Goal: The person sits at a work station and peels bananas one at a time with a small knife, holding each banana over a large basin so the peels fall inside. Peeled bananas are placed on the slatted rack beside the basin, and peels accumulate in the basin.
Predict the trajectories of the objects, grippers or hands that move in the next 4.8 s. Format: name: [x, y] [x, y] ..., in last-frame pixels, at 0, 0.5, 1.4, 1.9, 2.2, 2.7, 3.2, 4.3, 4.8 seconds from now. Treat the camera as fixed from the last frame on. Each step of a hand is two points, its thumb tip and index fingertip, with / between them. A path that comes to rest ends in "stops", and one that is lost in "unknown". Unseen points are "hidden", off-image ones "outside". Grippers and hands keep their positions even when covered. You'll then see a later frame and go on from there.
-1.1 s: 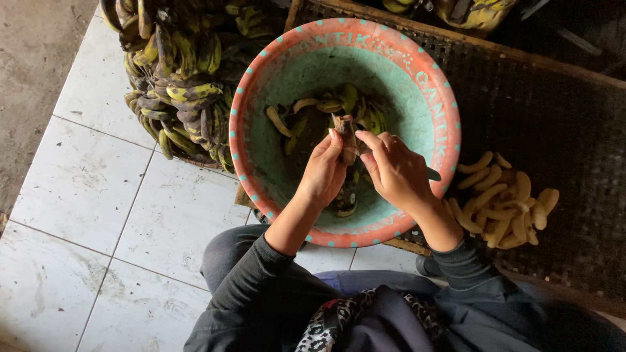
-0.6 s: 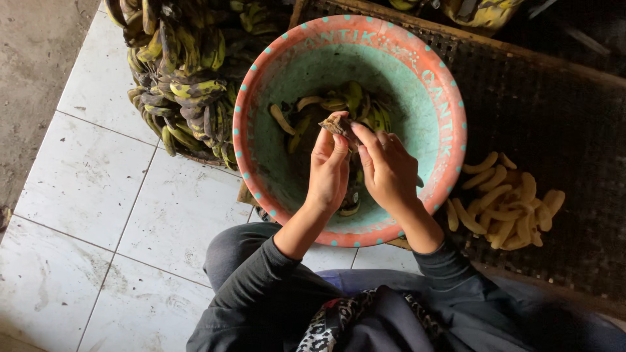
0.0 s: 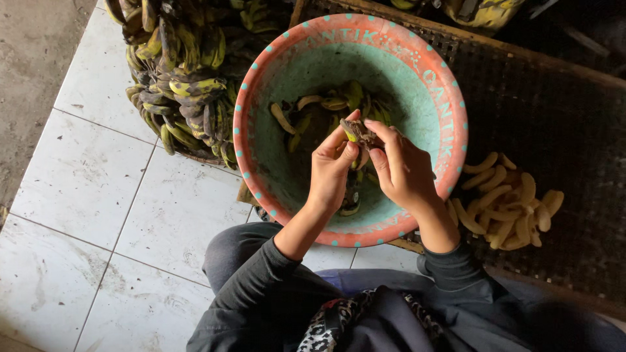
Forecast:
small knife with teal handle: hidden hidden [390, 151] [394, 158] [419, 141] [442, 150] hidden hidden [418, 147]
small ripe banana: [358, 134] [362, 131] [360, 137] [371, 140] [346, 136] [411, 130] hidden hidden hidden
banana peel with pale inside: hidden hidden hidden [378, 137] [403, 111] hidden hidden hidden hidden
small dark banana bunch with stem: [350, 197] [350, 197] [350, 197] [350, 197] [350, 197] [350, 197] [346, 161] [364, 189] [362, 168]
dark-skinned banana: hidden hidden hidden hidden hidden hidden hidden [378, 158] [375, 136]
left hand: [353, 144]/[354, 115] [365, 143]/[362, 114] [346, 130]/[352, 113] [370, 149]/[354, 115] [350, 132]/[328, 99] [382, 137]/[369, 110] [352, 187]/[349, 178] [346, 174]/[359, 181] [354, 145]/[364, 142]
right hand: [373, 148]/[373, 123] [387, 137]/[384, 125] [376, 125]/[371, 127] [392, 128]/[383, 130] [419, 104]/[410, 113] [410, 151]/[420, 142] [489, 182]/[501, 180] [394, 161]/[393, 143] [394, 146]/[397, 135]

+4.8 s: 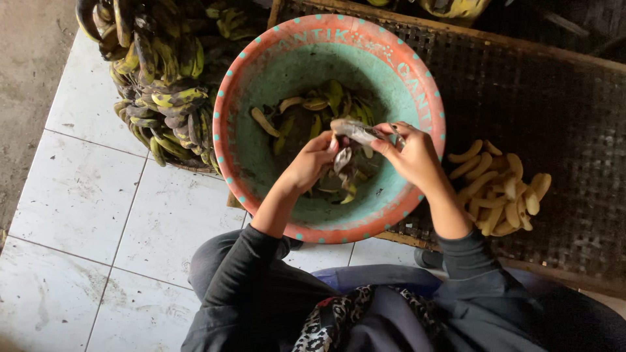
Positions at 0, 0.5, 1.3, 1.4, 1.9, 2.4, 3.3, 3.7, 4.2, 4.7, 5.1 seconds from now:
small knife with teal handle: [399, 140] [407, 141] [403, 145] [400, 146] [390, 137] [406, 142] [360, 155] [360, 161] [361, 168] [352, 159] [368, 148]
small dark banana bunch with stem: [343, 164] [340, 127] hidden hidden hidden [321, 185] stops
dark-skinned banana: [356, 132] [394, 99] [354, 133] [352, 133] [347, 133] [333, 123] [317, 133] [315, 136] [346, 154] [320, 132] [333, 149]
left hand: [337, 143]/[347, 139] [352, 162]/[351, 147] [359, 142]/[351, 116] [358, 140]/[351, 116] [345, 138]/[345, 116] [328, 124]/[325, 110] [310, 129]/[301, 138] [305, 133]/[292, 138] [351, 154]/[320, 150] [322, 126]/[333, 128] [338, 161]/[343, 158]
right hand: [375, 141]/[378, 130] [402, 116]/[389, 112] [363, 135]/[368, 123] [361, 129]/[367, 120] [360, 125]/[364, 123] [379, 127]/[381, 121] [342, 144]/[351, 130] [351, 141]/[353, 131] [378, 139]/[364, 132] [345, 159]/[349, 147] [370, 149]/[369, 138]

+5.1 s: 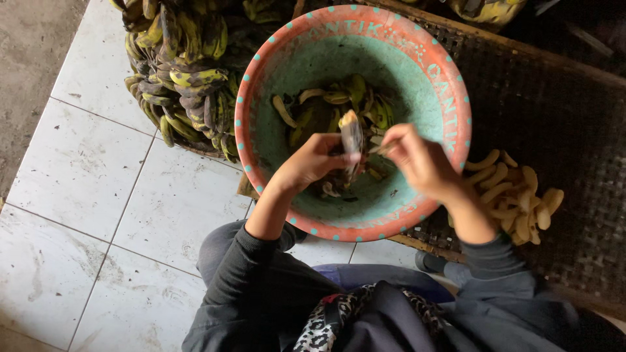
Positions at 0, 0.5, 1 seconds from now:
small knife with teal handle: [389, 148] [409, 141] [417, 151]
dark-skinned banana: [351, 145] [358, 129] [372, 139]
left hand: [356, 158]/[360, 155] [362, 143]/[360, 115] [362, 146]/[367, 127]
right hand: [391, 149]/[391, 137] [391, 132]/[399, 114] [390, 134]/[387, 128]

